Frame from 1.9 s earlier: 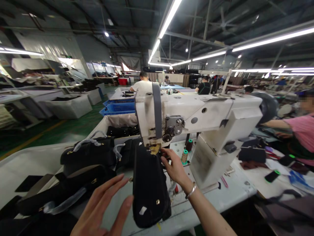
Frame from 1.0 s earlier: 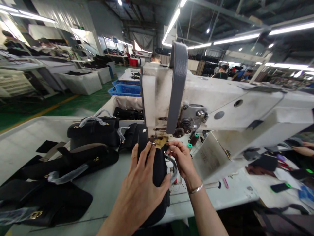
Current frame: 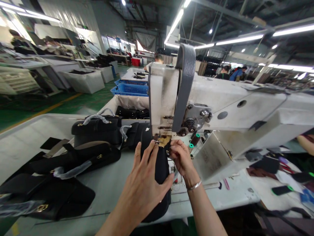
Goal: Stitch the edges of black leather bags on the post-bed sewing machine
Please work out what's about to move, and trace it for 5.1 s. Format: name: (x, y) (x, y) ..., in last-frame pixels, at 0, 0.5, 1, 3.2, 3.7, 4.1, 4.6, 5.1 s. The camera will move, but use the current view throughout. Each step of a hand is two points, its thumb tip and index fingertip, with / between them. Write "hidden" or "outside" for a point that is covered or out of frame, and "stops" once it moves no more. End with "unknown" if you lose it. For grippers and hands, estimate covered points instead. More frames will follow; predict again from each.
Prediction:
black leather bag: (156, 176) (155, 174) (156, 174) (156, 160) (155, 156) (157, 152) (157, 150) (155, 154)
left hand: (169, 172)/(159, 147) (166, 170)/(161, 148) (165, 169)/(162, 147) (166, 171)/(161, 149) (165, 163)/(159, 146) (166, 159)/(160, 143) (164, 153)/(161, 142) (158, 166)/(159, 150)
right hand: (171, 147)/(173, 146) (167, 148)/(167, 151) (167, 148)/(168, 151) unknown

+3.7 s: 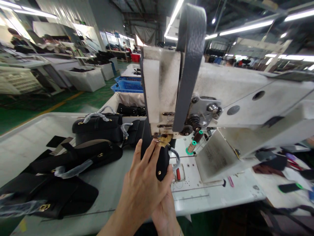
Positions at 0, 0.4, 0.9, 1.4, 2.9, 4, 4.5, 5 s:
black leather bag: (156, 156) (158, 152) (158, 149) (156, 154) (163, 157) (168, 156) (167, 154) (165, 155)
left hand: (167, 164)/(160, 145) (167, 159)/(161, 142) (166, 153)/(162, 140) (159, 168)/(160, 150) (156, 162)/(164, 152) (162, 156)/(162, 150) stops

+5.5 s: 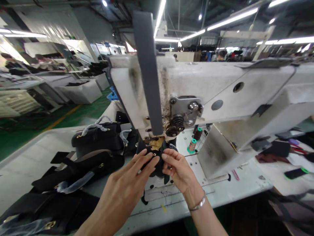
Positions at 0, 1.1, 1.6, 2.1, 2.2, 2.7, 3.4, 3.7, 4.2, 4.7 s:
black leather bag: (153, 159) (151, 161) (149, 164) (146, 160) (145, 158) (141, 153) (127, 167) (124, 168) (120, 172) (119, 170)
left hand: (146, 172)/(159, 159) (142, 165)/(156, 153) (142, 163)/(149, 150) (137, 148)/(149, 145) (134, 147)/(146, 147) (141, 150)/(149, 145) (140, 168)/(150, 149) (140, 169)/(152, 151) (135, 173)/(151, 160) (135, 168)/(151, 159)

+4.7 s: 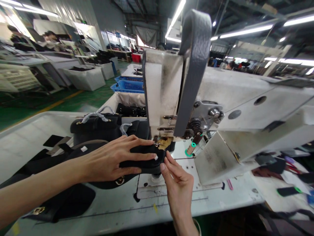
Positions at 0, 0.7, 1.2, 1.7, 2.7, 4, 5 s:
black leather bag: (124, 164) (126, 159) (121, 165) (123, 163) (125, 178) (141, 181) (149, 184)
left hand: (139, 164)/(156, 157) (142, 159)/(157, 151) (134, 161)/(152, 153) (136, 160)/(155, 153) (139, 168)/(157, 152) (146, 179)/(159, 154) (157, 178)/(159, 152)
right hand: (162, 166)/(164, 158) (163, 159)/(165, 152) (157, 156)/(167, 148) (157, 159)/(165, 152) (162, 160)/(167, 148) (162, 154)/(166, 146) (172, 180)/(172, 176)

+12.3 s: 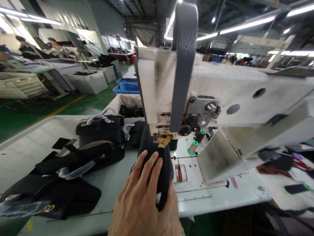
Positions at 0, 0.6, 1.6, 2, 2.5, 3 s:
black leather bag: (156, 167) (157, 161) (158, 155) (159, 155) (158, 156) (156, 154)
left hand: (166, 184)/(161, 161) (165, 171)/(162, 156) (168, 157)/(163, 142) (168, 155)/(162, 142) (167, 165)/(162, 148) (158, 172)/(163, 156)
right hand: (171, 179)/(157, 179) (169, 171)/(161, 164) (170, 161)/(159, 157) (169, 160)/(157, 156) (173, 168)/(162, 160) (167, 162)/(159, 157)

